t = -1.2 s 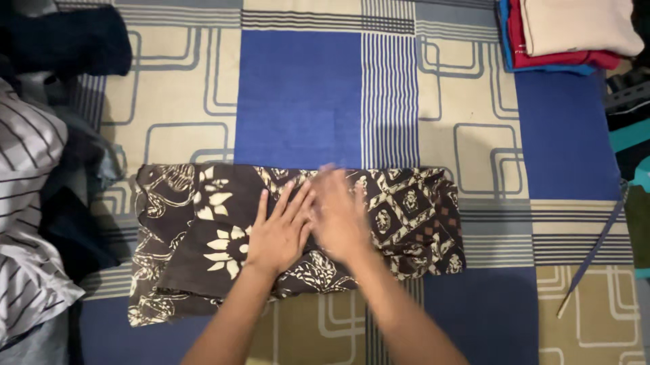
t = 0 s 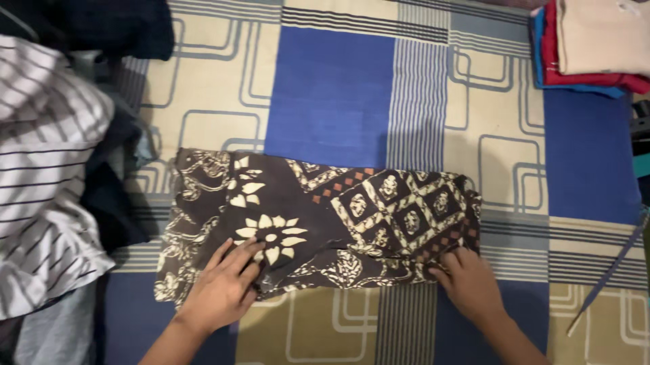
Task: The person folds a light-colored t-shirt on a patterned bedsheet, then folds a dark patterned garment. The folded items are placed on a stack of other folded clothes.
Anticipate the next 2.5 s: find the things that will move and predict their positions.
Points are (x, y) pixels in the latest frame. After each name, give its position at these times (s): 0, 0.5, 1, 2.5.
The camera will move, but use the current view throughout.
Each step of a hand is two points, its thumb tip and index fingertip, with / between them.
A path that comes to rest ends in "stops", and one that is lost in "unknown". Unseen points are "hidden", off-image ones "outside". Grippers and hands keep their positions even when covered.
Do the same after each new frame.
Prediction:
dark brown floral batik garment: (320, 228) (313, 231) (315, 229) (307, 247)
left hand: (256, 286)/(262, 263) (238, 257)/(241, 240) (204, 281)/(199, 246) outside
right hand: (428, 269)/(440, 258) (315, 280)/(319, 266) (318, 251)/(316, 230) (357, 333)/(354, 327)

